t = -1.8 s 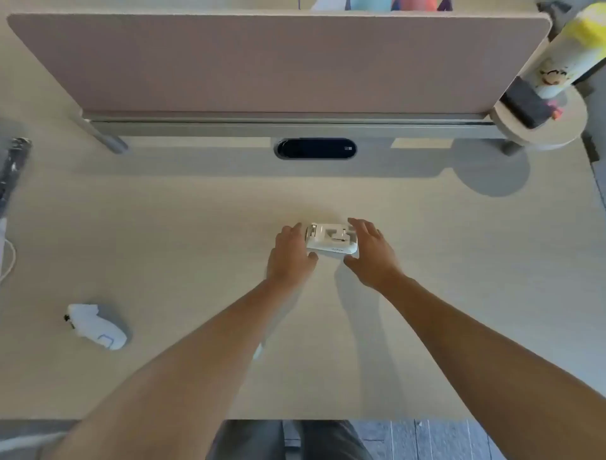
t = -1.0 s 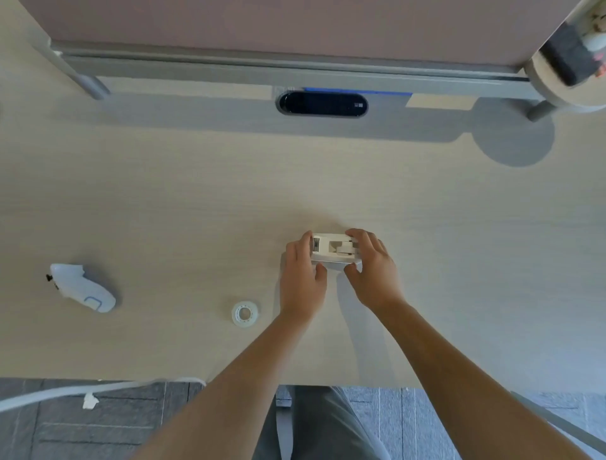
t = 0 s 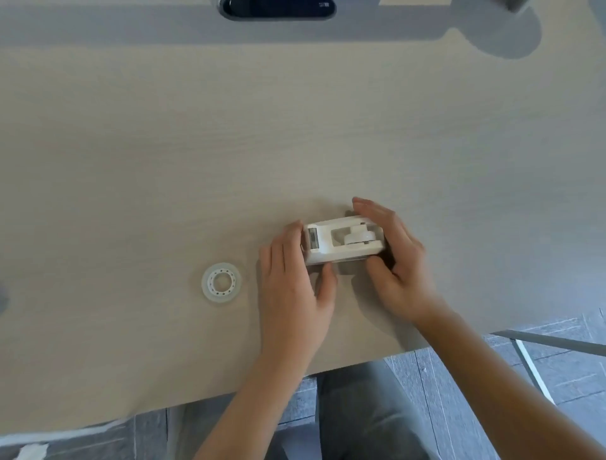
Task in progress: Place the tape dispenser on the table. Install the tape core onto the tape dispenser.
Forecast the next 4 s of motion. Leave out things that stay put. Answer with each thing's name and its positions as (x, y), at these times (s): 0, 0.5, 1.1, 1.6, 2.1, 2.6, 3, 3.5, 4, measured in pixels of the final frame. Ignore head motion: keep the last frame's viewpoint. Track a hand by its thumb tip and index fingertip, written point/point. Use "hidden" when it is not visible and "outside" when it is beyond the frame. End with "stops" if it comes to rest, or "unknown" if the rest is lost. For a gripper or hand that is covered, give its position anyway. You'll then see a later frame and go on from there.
white tape dispenser: (344, 240) (345, 302) stops
empty white tape ring: (359, 236) (358, 240) (358, 240) (356, 241) (374, 268) (346, 325) (348, 335) (351, 346) (356, 350)
small white square spindle: (358, 234) hidden hidden hidden (375, 268) (346, 323) (349, 331) (351, 339) (357, 341)
left hand: (325, 265)/(301, 226) (347, 297)/(335, 249) (351, 309)/(335, 255) (349, 304)/(336, 254) (330, 313)/(323, 286) (329, 317)/(334, 307) (336, 338)/(341, 329) (341, 348)/(344, 340) (346, 351)/(353, 350)
right hand: (378, 254)/(361, 208) (365, 266)/(366, 219) (370, 257)/(366, 229) (369, 238)/(360, 239) (392, 265)/(382, 260) (364, 346)/(352, 320) (365, 333)/(349, 319) (364, 343)/(345, 323) (368, 339)/(345, 317)

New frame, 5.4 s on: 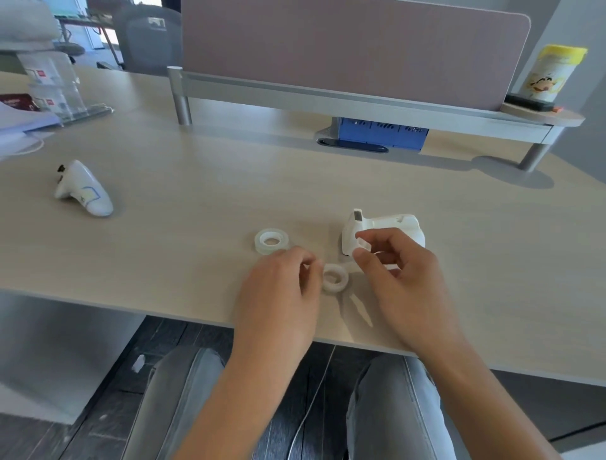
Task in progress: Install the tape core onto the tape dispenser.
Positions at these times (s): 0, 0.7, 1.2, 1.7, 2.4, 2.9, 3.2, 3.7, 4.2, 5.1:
clear tape roll: (272, 241) (311, 222) (373, 227) (378, 230) (382, 238) (391, 238) (391, 240) (387, 244) (392, 252) (395, 247)
small white square spindle: (363, 246) (366, 240) (388, 230) (393, 232) (397, 241) (405, 242) (403, 242) (401, 245) (403, 256) (402, 253)
left hand: (319, 257)/(318, 259) (304, 228)/(315, 224) (366, 232)/(384, 224) (378, 239)/(392, 226) (385, 246)/(395, 229) (397, 252)/(405, 236) (394, 249)/(405, 235) (385, 252)/(405, 231) (386, 255)/(414, 242) (388, 247)/(403, 233)
right hand: (360, 248)/(357, 239) (366, 248)/(366, 232) (393, 246)/(393, 214) (394, 247)/(401, 219) (404, 257)/(394, 227) (406, 257)/(414, 232) (409, 258)/(407, 232) (413, 260)/(405, 234) (417, 267)/(408, 246) (412, 254)/(412, 219)

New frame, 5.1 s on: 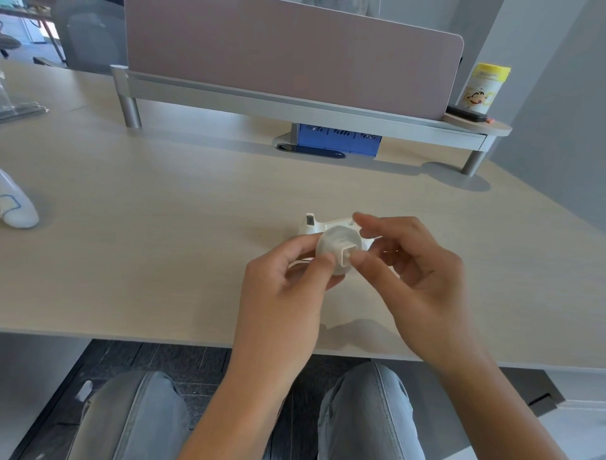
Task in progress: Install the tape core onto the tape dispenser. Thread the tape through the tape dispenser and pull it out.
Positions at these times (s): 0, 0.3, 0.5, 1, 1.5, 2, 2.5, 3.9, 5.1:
clear tape roll: (339, 249) (345, 249) (347, 250) (349, 250) (352, 253) (353, 245) (356, 246) (361, 214) (344, 223)
small white square spindle: (347, 255) (346, 250) (348, 251) (349, 251) (353, 255) (358, 247) (350, 251) (361, 217) hidden
left hand: (334, 250)/(347, 236) (345, 259)/(344, 241) (343, 259)/(344, 245) (344, 257)/(345, 245) (336, 251)/(348, 247) (344, 247)/(349, 250) (333, 251)/(337, 236) (376, 284)/(348, 240) (381, 278)/(351, 231)
right hand: (356, 256)/(355, 222) (363, 260)/(348, 248) (364, 259)/(350, 248) (363, 258)/(351, 247) (369, 262)/(355, 251) (370, 250)/(368, 240) (360, 256)/(356, 240) (361, 217)/(362, 211) (355, 222)/(354, 216)

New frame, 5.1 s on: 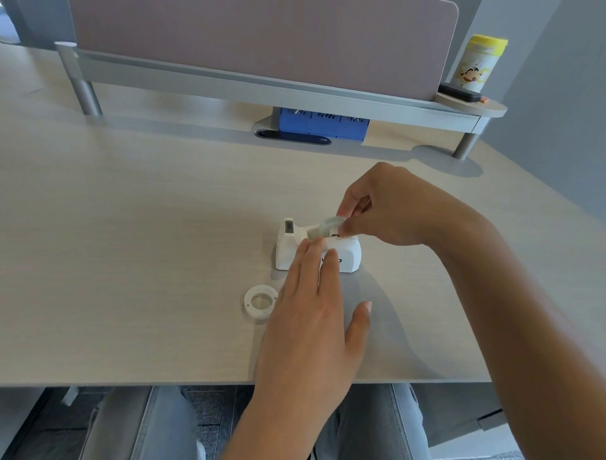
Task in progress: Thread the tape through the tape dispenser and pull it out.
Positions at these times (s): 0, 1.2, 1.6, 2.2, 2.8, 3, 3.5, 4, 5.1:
clear tape roll: (328, 228) (341, 227) (338, 228) (333, 230) (334, 231) (334, 230) (335, 230) hidden (329, 232)
left hand: (368, 295)/(334, 240) (331, 213)/(341, 216) (331, 205)/(341, 212) (296, 200)/(299, 209) (284, 209)/(284, 210) (284, 209)/(281, 199) (243, 210)/(246, 203) (237, 219)/(239, 207) (247, 233)/(262, 202)
right hand: (339, 227)/(338, 219) (349, 232)/(348, 207) (347, 230)/(348, 207) (321, 228)/(328, 207) (314, 229)/(325, 205) (314, 230)/(326, 207) (312, 228)/(326, 206) (296, 199)/(302, 200) (331, 248)/(350, 209)

